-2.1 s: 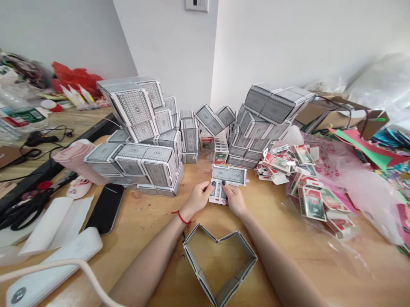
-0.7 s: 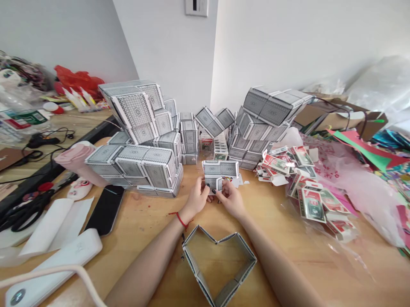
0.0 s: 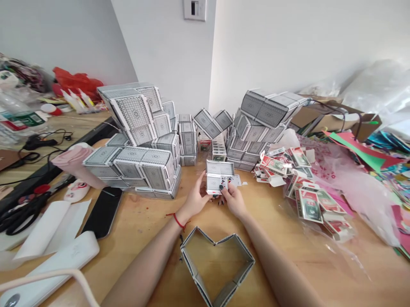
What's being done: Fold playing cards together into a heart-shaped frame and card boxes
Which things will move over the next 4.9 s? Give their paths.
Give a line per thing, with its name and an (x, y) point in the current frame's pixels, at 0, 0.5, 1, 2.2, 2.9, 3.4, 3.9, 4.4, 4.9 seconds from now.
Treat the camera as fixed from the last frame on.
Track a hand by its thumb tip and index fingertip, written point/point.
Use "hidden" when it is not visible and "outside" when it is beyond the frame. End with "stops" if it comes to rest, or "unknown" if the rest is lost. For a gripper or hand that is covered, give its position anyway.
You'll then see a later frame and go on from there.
folded gray-backed card assembly: (220, 175) (222, 177) (225, 179) (224, 181) (223, 179) (223, 178) (215, 182) stops
left hand: (214, 194)/(205, 171) (209, 188)/(209, 184) (211, 187)/(210, 188) (211, 187)/(217, 190) (215, 192)/(210, 201) (204, 182)/(210, 186) (204, 183)/(203, 173) (198, 177)/(198, 182) (199, 179)/(202, 173)
right hand: (221, 186)/(221, 192) (214, 195)/(214, 196) (216, 191)/(219, 199) (219, 187)/(222, 198) (219, 188)/(222, 196) (223, 185)/(223, 195) (217, 192)/(218, 201) (214, 195)/(220, 205) (217, 192)/(219, 202)

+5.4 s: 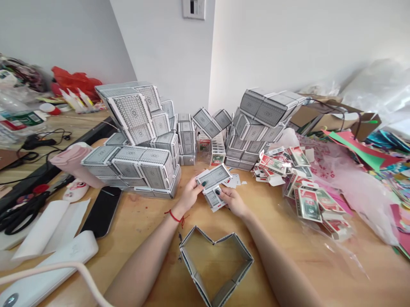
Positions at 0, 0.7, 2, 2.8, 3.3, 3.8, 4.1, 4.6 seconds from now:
folded gray-backed card assembly: (213, 183) (211, 185) (211, 186) (207, 185) (206, 185) (204, 184) stops
left hand: (206, 185)/(206, 173) (191, 173)/(206, 176) (203, 181)/(205, 180) (198, 178)/(199, 175) (197, 178)/(198, 174) (194, 177)/(196, 173) (192, 177)/(193, 173) (190, 176)/(191, 172)
right hand: (217, 192)/(219, 201) (216, 193)/(219, 202) (214, 193)/(218, 203) (228, 184)/(232, 175) (228, 185)/(237, 173) (231, 186)/(236, 175) (231, 191)/(237, 178) (226, 196)/(232, 181)

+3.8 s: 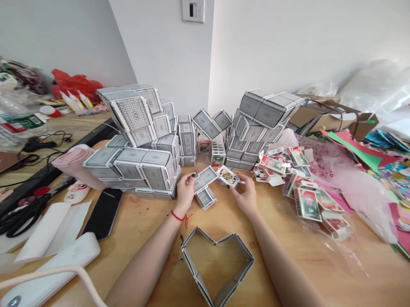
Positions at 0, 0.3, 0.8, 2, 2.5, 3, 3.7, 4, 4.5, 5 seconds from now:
colorful face playing card: (228, 177) (230, 181) (226, 184) (222, 186) (222, 186) (223, 187) (222, 192) stops
left hand: (194, 177)/(196, 174) (192, 177)/(193, 173) (191, 177)/(192, 173) (200, 178)/(198, 171) (200, 179)/(198, 172) (200, 179)/(198, 173) (204, 184)/(200, 180) (205, 185)/(200, 181) (205, 185)/(203, 178) (209, 190)/(207, 179)
right hand: (232, 186)/(236, 176) (232, 191)/(237, 178) (227, 196)/(232, 182) (223, 197)/(225, 182) (223, 197)/(226, 182) (222, 196)/(228, 182) (226, 191)/(230, 194) stops

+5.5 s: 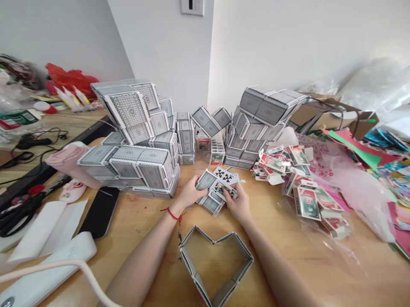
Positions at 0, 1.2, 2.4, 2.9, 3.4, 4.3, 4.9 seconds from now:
folded gray-backed card assembly: (208, 190) (208, 193) (211, 198) (214, 202) (215, 203) (215, 205) (212, 206)
left hand: (207, 190)/(207, 179) (203, 183)/(206, 175) (203, 180)/(208, 178) (206, 188)/(208, 185) (206, 190)/(208, 187) (208, 191)/(207, 189) (208, 188)/(210, 182)
right hand: (224, 191)/(228, 192) (224, 188)/(227, 191) (222, 189)/(225, 189) (225, 189)/(224, 190) (224, 189)/(222, 191) stops

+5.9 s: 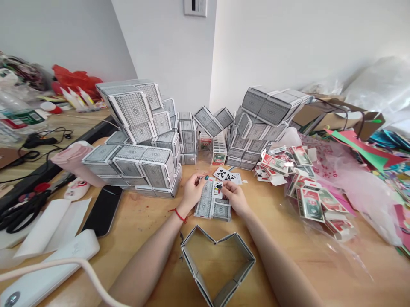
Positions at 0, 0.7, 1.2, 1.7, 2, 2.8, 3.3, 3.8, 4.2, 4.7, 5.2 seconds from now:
folded gray-backed card assembly: (210, 202) (208, 205) (209, 205) (210, 209) (208, 207) (210, 212) stops
left hand: (206, 179)/(206, 179) (205, 181)/(205, 185) (203, 181)/(204, 185) (206, 183)/(208, 183) (209, 182)/(207, 180) (212, 184)/(213, 181) (214, 195)/(214, 183) (212, 189)/(211, 178) (217, 195)/(215, 190) (215, 188)/(213, 189) (218, 194)/(211, 189)
right hand: (220, 187)/(220, 188) (217, 190)/(221, 192) (215, 191)/(222, 194) (213, 194)/(219, 196) (216, 194)/(218, 196) (211, 196)/(216, 202) (210, 197)/(216, 204) (209, 204)/(214, 206) (211, 203)/(214, 205) (208, 201)/(217, 206) (210, 198)/(217, 204)

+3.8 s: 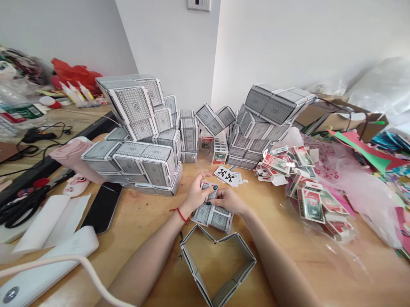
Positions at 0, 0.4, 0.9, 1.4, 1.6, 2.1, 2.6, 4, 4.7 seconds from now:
folded gray-backed card assembly: (211, 211) (210, 212) (209, 212) (211, 212) (213, 213) (216, 214) (216, 212) (211, 194) (207, 170)
clubs number playing card: (225, 174) (225, 174) (225, 174) (225, 174) (225, 174) (225, 174) (225, 174) (226, 174) (234, 174)
left hand: (213, 188)/(211, 177) (217, 194)/(215, 189) (215, 187)/(214, 188) (218, 193)/(211, 188) (218, 203)/(212, 188) (219, 205)/(212, 189) (218, 197)/(212, 189) (204, 178)/(205, 173) (200, 177)/(197, 167)
right hand: (209, 203)/(214, 205) (211, 202)/(214, 204) (208, 200)/(217, 205) (210, 197)/(217, 203) (211, 197)/(219, 203) (213, 187)/(221, 200) (219, 181)/(217, 196) (231, 180)/(233, 174) (236, 180)/(239, 175)

